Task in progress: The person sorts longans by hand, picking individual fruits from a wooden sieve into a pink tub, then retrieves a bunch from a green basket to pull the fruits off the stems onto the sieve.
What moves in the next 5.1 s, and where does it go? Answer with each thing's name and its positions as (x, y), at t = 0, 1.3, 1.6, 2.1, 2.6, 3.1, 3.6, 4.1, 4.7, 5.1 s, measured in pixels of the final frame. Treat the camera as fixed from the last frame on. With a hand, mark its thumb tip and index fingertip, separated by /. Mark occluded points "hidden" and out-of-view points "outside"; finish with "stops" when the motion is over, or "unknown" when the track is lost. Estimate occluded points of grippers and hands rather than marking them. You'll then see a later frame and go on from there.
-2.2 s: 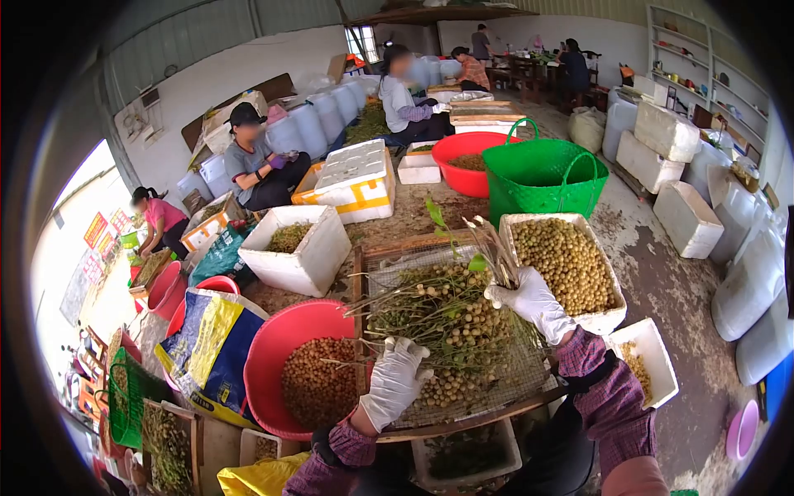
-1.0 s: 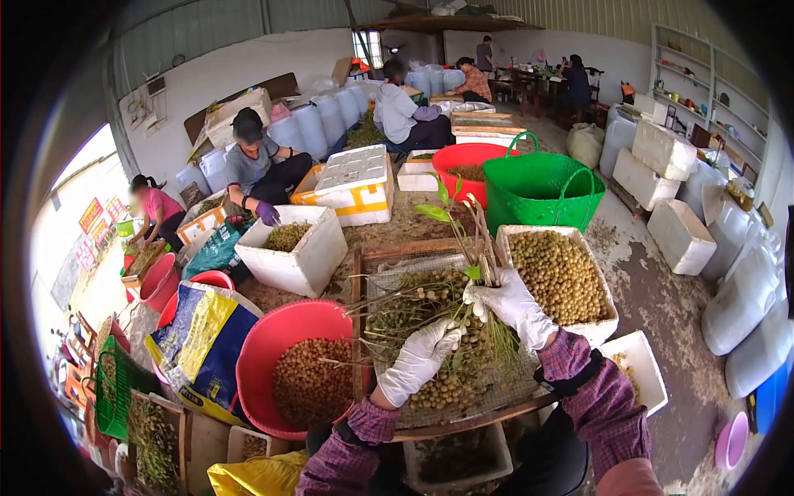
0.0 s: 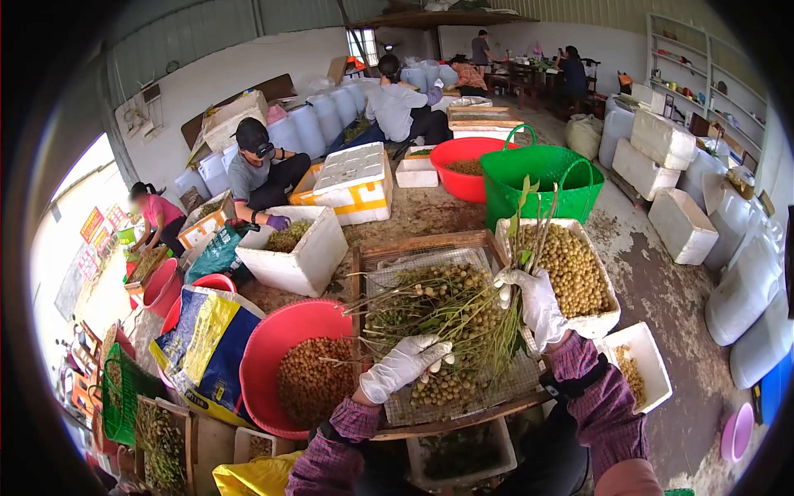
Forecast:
bundle of leafy longan stems: (521, 279) (479, 296) (493, 292) (500, 299) (504, 306) (497, 310) (505, 312) (513, 313) (512, 312) (514, 307)
left hand: (448, 348)/(452, 358) (438, 345)/(445, 320) (441, 349)/(455, 342) (450, 358)/(454, 352) (441, 350)/(452, 347) (438, 351)/(442, 354) (436, 356)/(446, 352) (423, 352)/(435, 350) (431, 369)/(447, 363) (453, 374)/(453, 348)
right hand: (506, 275)/(500, 279) (457, 318)/(460, 322) (472, 313)/(470, 316) (475, 314)/(475, 318) (482, 312)/(478, 317) (478, 322)/(474, 329) (482, 325)/(480, 326) (491, 316)/(485, 323) (490, 319)/(488, 318) (492, 316)/(490, 318)

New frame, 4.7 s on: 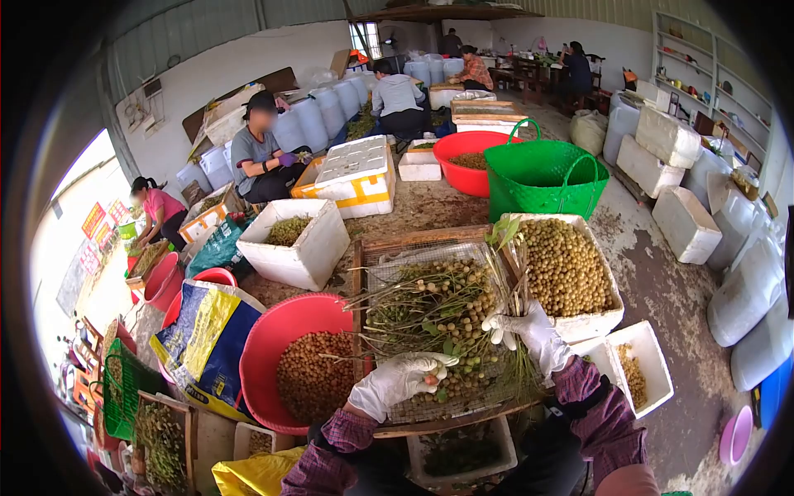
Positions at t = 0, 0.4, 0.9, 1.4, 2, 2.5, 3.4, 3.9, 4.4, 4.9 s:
bundle of leafy longan stems: (516, 310) (519, 304) (511, 307) (501, 306) (483, 310) (494, 306) (469, 317) (584, 236) (540, 268) (432, 297)
left hand: (433, 368)/(449, 362) (455, 372)/(456, 346) (453, 368)/(461, 367) (447, 391)/(452, 361) (457, 362)/(475, 365) (448, 366)/(460, 386) (415, 344)/(443, 343) (476, 315)/(491, 323) (516, 364)/(522, 368) (401, 361)/(410, 357)
right hand: (494, 317)/(491, 316) (497, 314)/(494, 315) (490, 312)/(484, 317) (478, 316)/(474, 321) (464, 326)/(459, 329) (473, 310)/(470, 317) (458, 337)/(456, 329) (553, 239)/(554, 233) (528, 281)/(530, 269) (433, 304)/(440, 297)

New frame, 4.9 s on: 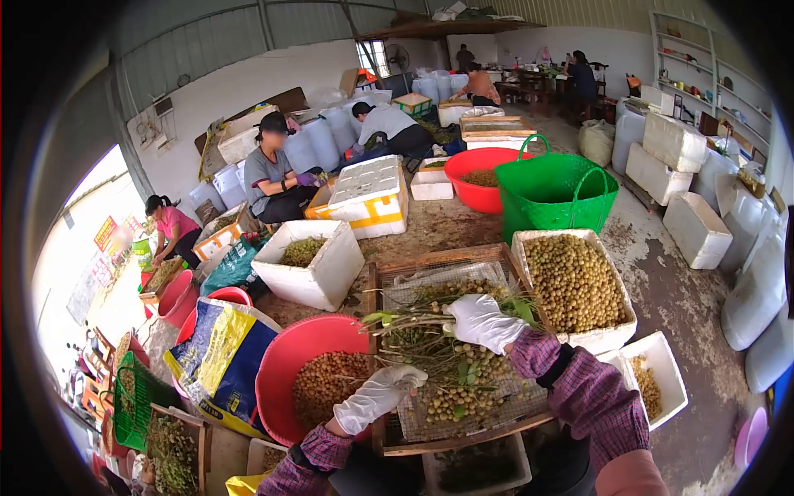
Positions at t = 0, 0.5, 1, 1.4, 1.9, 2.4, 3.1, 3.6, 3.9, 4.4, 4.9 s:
bundle of leafy longan stems: (447, 319) (515, 264) (559, 273) (451, 318) (486, 294) (496, 323) (494, 329) (499, 335) (508, 335) (520, 328) (517, 328)
left hand: (417, 382)/(426, 378) (472, 352)/(482, 350) (444, 378)/(443, 366) (430, 339)/(426, 340) (458, 355)/(448, 310) (457, 376)/(460, 367) (469, 380)/(476, 387) (464, 392)/(456, 391) (475, 394)/(478, 362) (454, 389)/(460, 392) (480, 390)/(487, 388)
right hand: (447, 326)/(454, 318) (488, 264)/(489, 277) (537, 274)/(536, 276) (454, 337)/(453, 306) (457, 307)/(459, 307) (472, 335)/(479, 335) (470, 347)/(475, 347) (483, 353)/(484, 353) (487, 353)/(489, 350) (502, 337)/(500, 337) (499, 337)/(493, 340)

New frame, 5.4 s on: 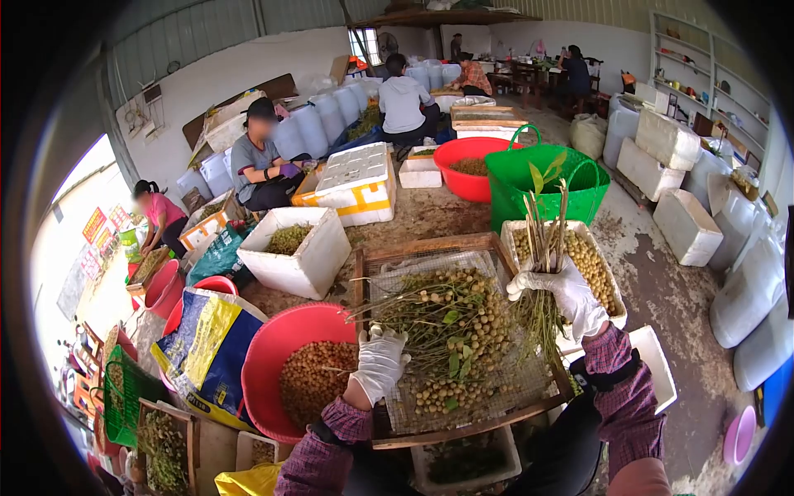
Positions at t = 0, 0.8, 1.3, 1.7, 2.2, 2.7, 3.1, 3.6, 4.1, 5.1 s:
bundle of leafy longan stems: (543, 270) (493, 255) (514, 254) (494, 278) (513, 289) (505, 310) (510, 302) (515, 263) (512, 292) (504, 294)
left hand: (405, 350)/(406, 339) (442, 345)/(429, 303) (442, 360)/(433, 308) (458, 348)/(464, 337) (455, 360)/(455, 347) (492, 329)/(492, 313) (479, 298)/(472, 284) (456, 353)/(462, 351) (436, 388)/(431, 392) (479, 349)/(478, 336)
right hand: (521, 277)/(519, 275) (464, 273)/(471, 273) (485, 272)/(486, 273) (469, 297)/(472, 296) (487, 301)/(488, 302) (493, 298)/(493, 301) (496, 307)/(493, 307) (497, 271)/(491, 272) (495, 295)/(491, 297) (480, 300)/(473, 301)

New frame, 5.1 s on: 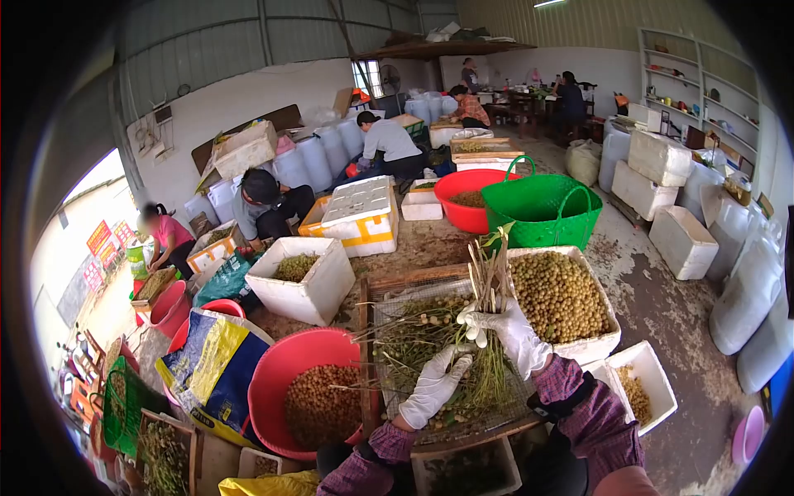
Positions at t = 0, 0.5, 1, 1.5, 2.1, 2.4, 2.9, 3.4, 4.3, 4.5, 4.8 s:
bundle of leafy longan stems: (490, 310) (501, 317) (515, 316) (541, 291) (531, 294) (540, 294) (554, 293) (556, 282) (542, 289) (556, 279) (492, 313)
left hand: (471, 361)/(470, 350) (457, 373)/(460, 377) (449, 379)/(442, 373) (438, 390)/(430, 373) (458, 375)/(453, 365) (448, 383)/(449, 375) (414, 369)/(420, 359) (418, 384)/(426, 394) (366, 373)/(367, 378) (338, 386)/(327, 368) (394, 364)/(390, 362)
right hand: (468, 316)/(463, 317) (478, 318)/(482, 319) (496, 322)/(496, 324) (528, 287)/(523, 289) (515, 298)/(513, 296) (525, 294)/(522, 296) (547, 283)/(540, 287) (555, 270)/(546, 271) (547, 271)/(533, 276) (564, 253)/(558, 262) (474, 333)/(472, 318)

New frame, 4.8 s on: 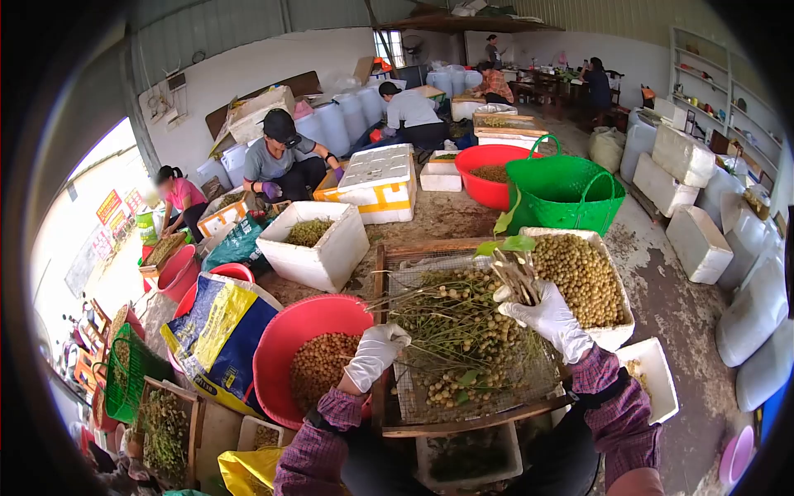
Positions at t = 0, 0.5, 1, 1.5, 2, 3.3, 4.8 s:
bundle of leafy longan stems: (521, 291) (489, 302) (525, 290) (534, 300) (554, 288) (494, 324) (531, 301)
left hand: (411, 338)/(406, 336) (428, 296)/(428, 291) (487, 350)/(497, 357) (470, 360)/(472, 361) (428, 346)/(438, 355) (466, 345)/(469, 353) (464, 341)/(463, 341)
right hand: (502, 311)/(500, 295) (469, 315)/(473, 313) (506, 296)/(504, 295) (517, 306)/(514, 308) (537, 292)/(534, 295) (486, 336)/(488, 327) (514, 313)/(511, 313)

